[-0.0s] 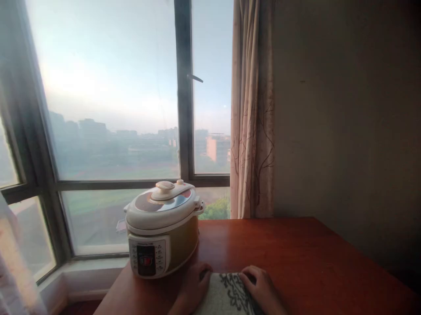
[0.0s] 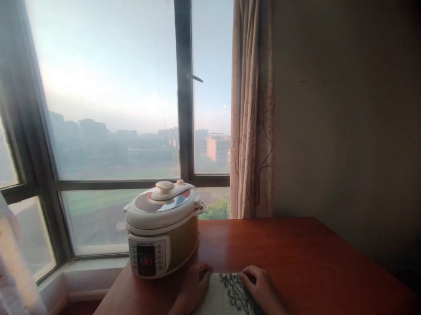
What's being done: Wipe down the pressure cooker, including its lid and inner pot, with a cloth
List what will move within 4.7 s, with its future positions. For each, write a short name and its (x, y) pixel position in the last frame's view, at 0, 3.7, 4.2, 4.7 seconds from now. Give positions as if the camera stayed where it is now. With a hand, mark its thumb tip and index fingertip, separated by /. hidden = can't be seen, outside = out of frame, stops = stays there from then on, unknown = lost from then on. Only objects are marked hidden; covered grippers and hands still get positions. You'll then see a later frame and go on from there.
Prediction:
left hand: (209, 272)/(213, 277) (198, 233)/(195, 229) unknown
right hand: (241, 273)/(240, 281) (269, 262)/(265, 261) (258, 302)/(255, 294) outside/(254, 296)

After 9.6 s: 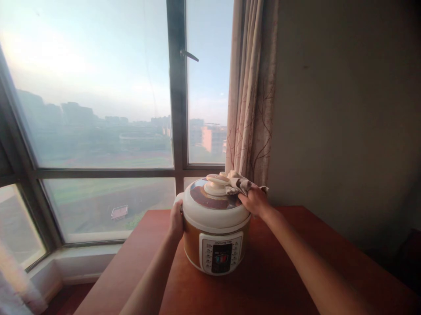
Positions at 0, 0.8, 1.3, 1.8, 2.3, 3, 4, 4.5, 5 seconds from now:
white and gold pressure cooker: (216, 226) (217, 226) (217, 225) (216, 226) (215, 228) (215, 232) stops
beige patterned cloth: (239, 183) (248, 189) (248, 180) (251, 182) (254, 185) (243, 187) (222, 179) (211, 175) (221, 177)
right hand: (239, 194)/(236, 188) (244, 196)/(237, 187) (246, 180)/(242, 183) (244, 183)/(245, 185) (247, 189)/(248, 194) (241, 195)/(238, 186) unknown

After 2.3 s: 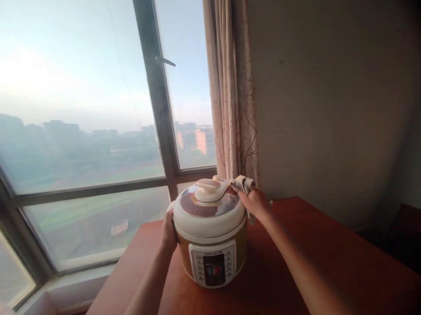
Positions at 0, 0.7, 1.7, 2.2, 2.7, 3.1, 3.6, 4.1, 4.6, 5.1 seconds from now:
beige patterned cloth: (244, 185) (233, 188) (212, 183) (199, 180) (209, 181) (209, 193) (213, 185) (215, 190) (218, 196) (233, 190)
left hand: (177, 208)/(182, 207) (173, 216)/(179, 218) (169, 219)/(177, 224) (171, 218)/(177, 224) (171, 218)/(176, 225) (171, 218)/(176, 226) (171, 218)/(176, 224) (172, 219)/(178, 221) (170, 218)/(180, 217) (171, 218)/(180, 219)
right hand: (238, 189)/(240, 194) (232, 196)/(229, 188) unknown

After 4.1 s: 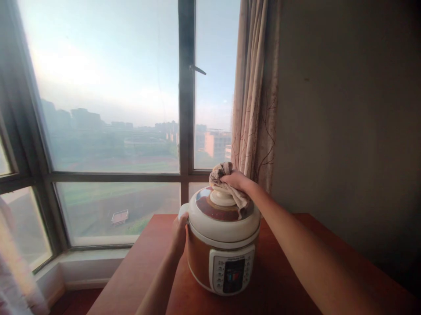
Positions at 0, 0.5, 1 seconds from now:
beige patterned cloth: (233, 191) (237, 197) (248, 195)

